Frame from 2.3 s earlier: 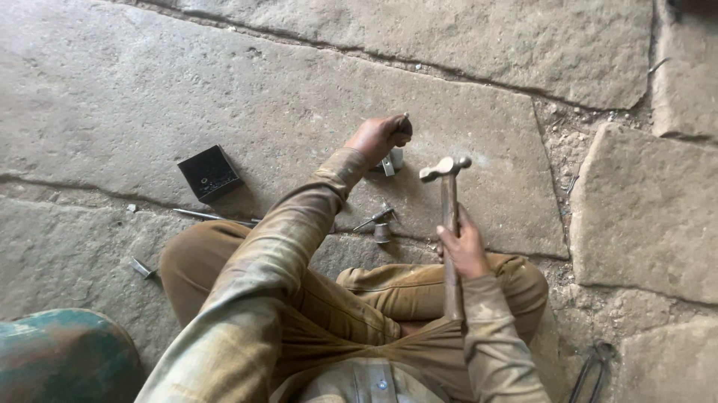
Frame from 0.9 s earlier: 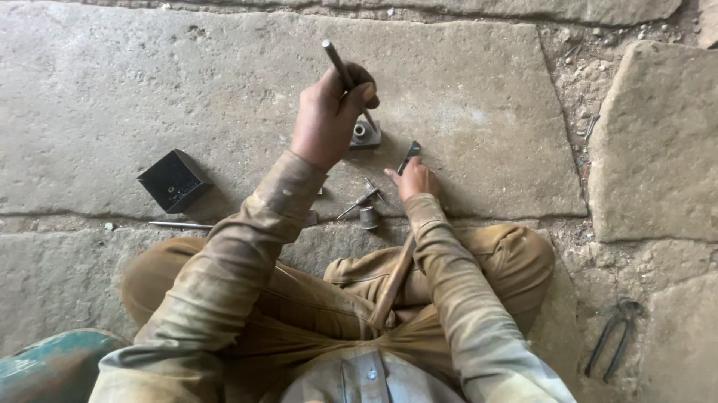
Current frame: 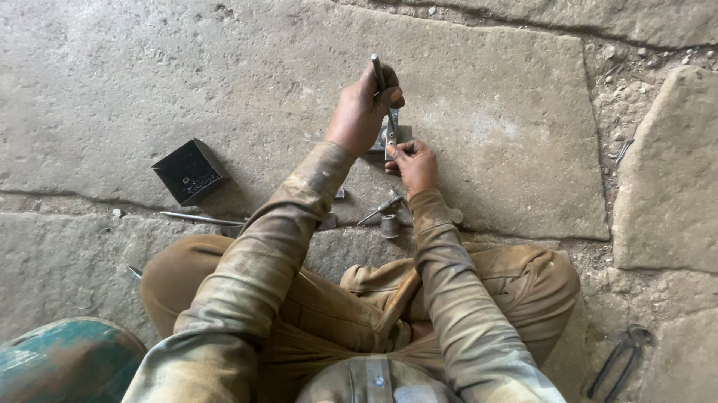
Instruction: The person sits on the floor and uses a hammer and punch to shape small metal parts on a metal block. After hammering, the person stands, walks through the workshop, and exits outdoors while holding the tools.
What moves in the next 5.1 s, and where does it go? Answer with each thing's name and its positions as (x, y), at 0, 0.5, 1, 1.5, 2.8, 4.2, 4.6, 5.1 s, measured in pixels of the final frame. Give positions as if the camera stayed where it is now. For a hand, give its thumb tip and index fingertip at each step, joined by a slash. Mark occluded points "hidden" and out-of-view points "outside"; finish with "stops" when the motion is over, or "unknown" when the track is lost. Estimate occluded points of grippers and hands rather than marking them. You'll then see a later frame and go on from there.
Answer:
ball-peen hammer with wooden handle: (405, 289) (418, 267) (474, 239) (537, 202) (528, 206) stops
long steel punch: (384, 92) (414, 108) (410, 120) (433, 133) (276, 184) stops
small flat metal piece: (392, 137) (391, 150) (391, 150) hidden (426, 163) outside (174, 202) outside
T-handle tap wrench: (385, 207) (385, 207) (385, 207) (385, 207) (385, 207) outside (186, 4) outside
left hand: (396, 89)/(391, 85) (419, 120)/(415, 113) (419, 127)/(421, 115) (436, 134)/(436, 128) (421, 176)/(415, 165) outside (214, 361)/(198, 350) (242, 359)/(218, 343)
right hand: (390, 147)/(395, 151) (435, 195)/(463, 180) (460, 221)/(504, 180) (524, 196)/(554, 151) (451, 235)/(447, 217) outside (149, 1)/(173, 6) outside

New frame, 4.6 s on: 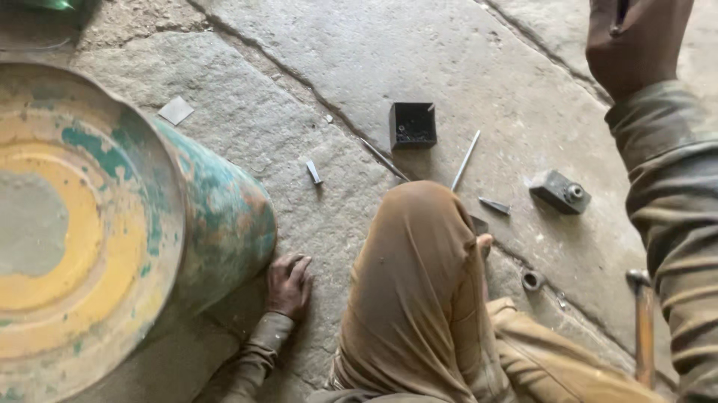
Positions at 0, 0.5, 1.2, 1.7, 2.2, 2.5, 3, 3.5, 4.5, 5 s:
small flat metal piece: (535, 123) outside outside hidden hidden hidden hidden hidden hidden hidden
T-handle tap wrench: (619, 16) outside outside hidden hidden hidden hidden hidden hidden hidden
left hand: (312, 275)/(308, 257) (325, 290)/(314, 264) outside unknown
right hand: (604, 0)/(606, 12) outside outside unknown

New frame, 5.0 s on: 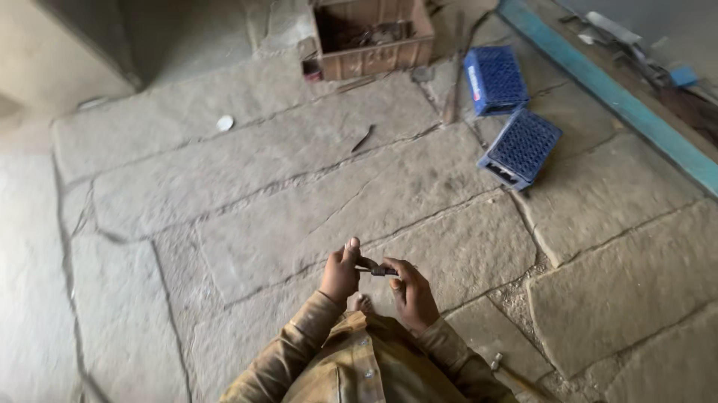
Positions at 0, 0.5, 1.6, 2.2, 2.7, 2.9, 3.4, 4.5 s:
small flat metal piece: (351, 255) (442, 133) (704, 224) outside outside outside outside outside
T-handle tap wrench: (378, 270) (458, 157) (668, 239) outside outside outside outside outside
left hand: (357, 238)/(362, 254) (457, 125)/(454, 141) (707, 233)/(692, 227) outside outside outside outside outside
right hand: (398, 270)/(393, 257) (481, 162)/(464, 161) (674, 265)/(650, 243) outside outside outside outside outside

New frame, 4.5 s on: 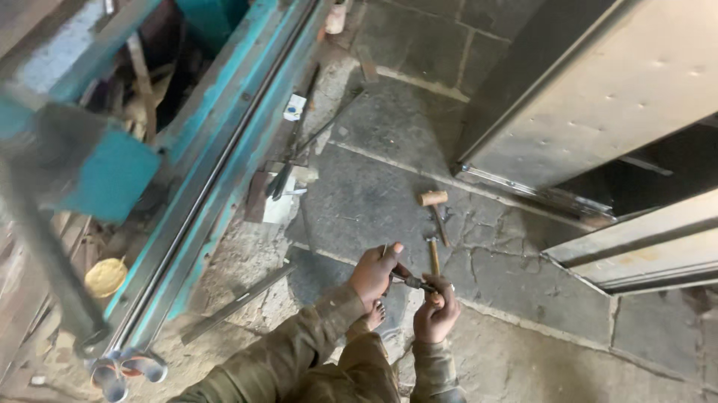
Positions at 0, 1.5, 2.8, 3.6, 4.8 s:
small flat metal piece: (389, 257) hidden outside outside outside
T-handle tap wrench: (415, 283) hidden outside hidden outside
left hand: (398, 249)/(399, 273) (514, 259)/(511, 251) outside outside outside
right hand: (437, 291)/(426, 279) (508, 281)/(488, 263) outside outside outside

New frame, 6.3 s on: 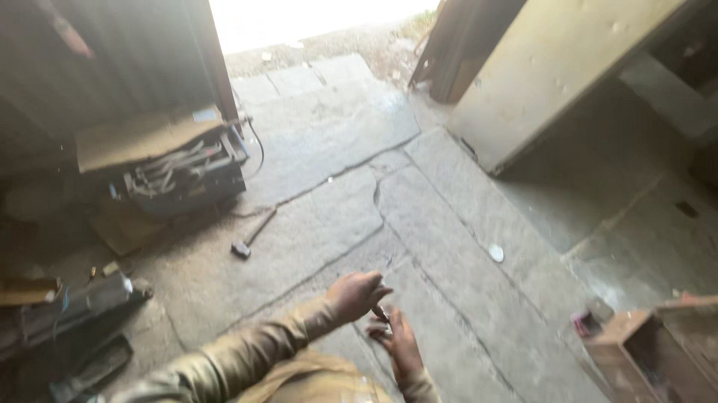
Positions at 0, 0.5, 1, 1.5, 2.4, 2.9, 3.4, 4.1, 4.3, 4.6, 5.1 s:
small flat metal piece: (377, 288) (370, 156) (366, 78) (376, 46) outside outside outside outside outside outside outside
T-handle tap wrench: (383, 316) (375, 179) (383, 83) (386, 59) (392, 20) outside outside outside outside outside outside
left hand: (386, 292)/(374, 290) (382, 157)/(379, 156) (369, 68)/(371, 81) (369, 58)/(370, 60) outside outside outside outside outside outside outside
right hand: (396, 313)/(387, 305) (385, 179)/(372, 180) (391, 73)/(386, 76) (371, 33)/(361, 36) (400, 41)/(394, 37) outside/(423, 7) outside/(418, 0) outside outside outside outside

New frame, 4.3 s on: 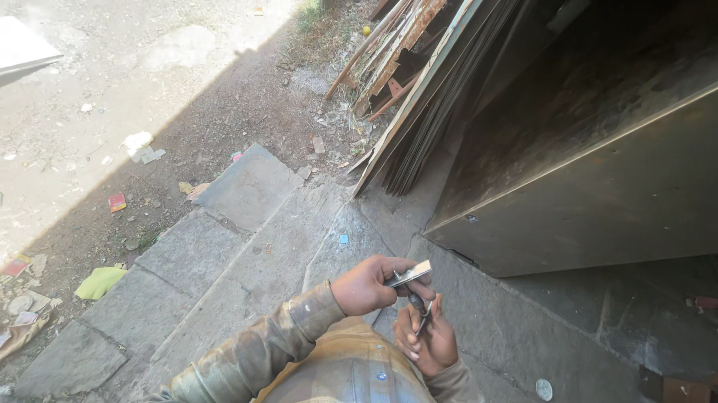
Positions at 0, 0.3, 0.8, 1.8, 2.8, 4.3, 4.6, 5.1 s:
small flat metal piece: (408, 274) (388, 253) (371, 230) (259, 127) (218, 29) outside outside outside
T-handle tap wrench: (418, 305) (403, 280) (388, 261) (282, 140) (240, 37) outside outside outside
left hand: (389, 296)/(424, 272) (382, 278)/(406, 252) (361, 250)/(390, 229) (254, 124)/(257, 122) (218, 23)/(225, 31) outside outside outside
right hand: (437, 295)/(411, 291) (402, 302)/(424, 270) (410, 256)/(393, 286) (288, 143)/(277, 137) (256, 32)/(245, 33) outside outside outside

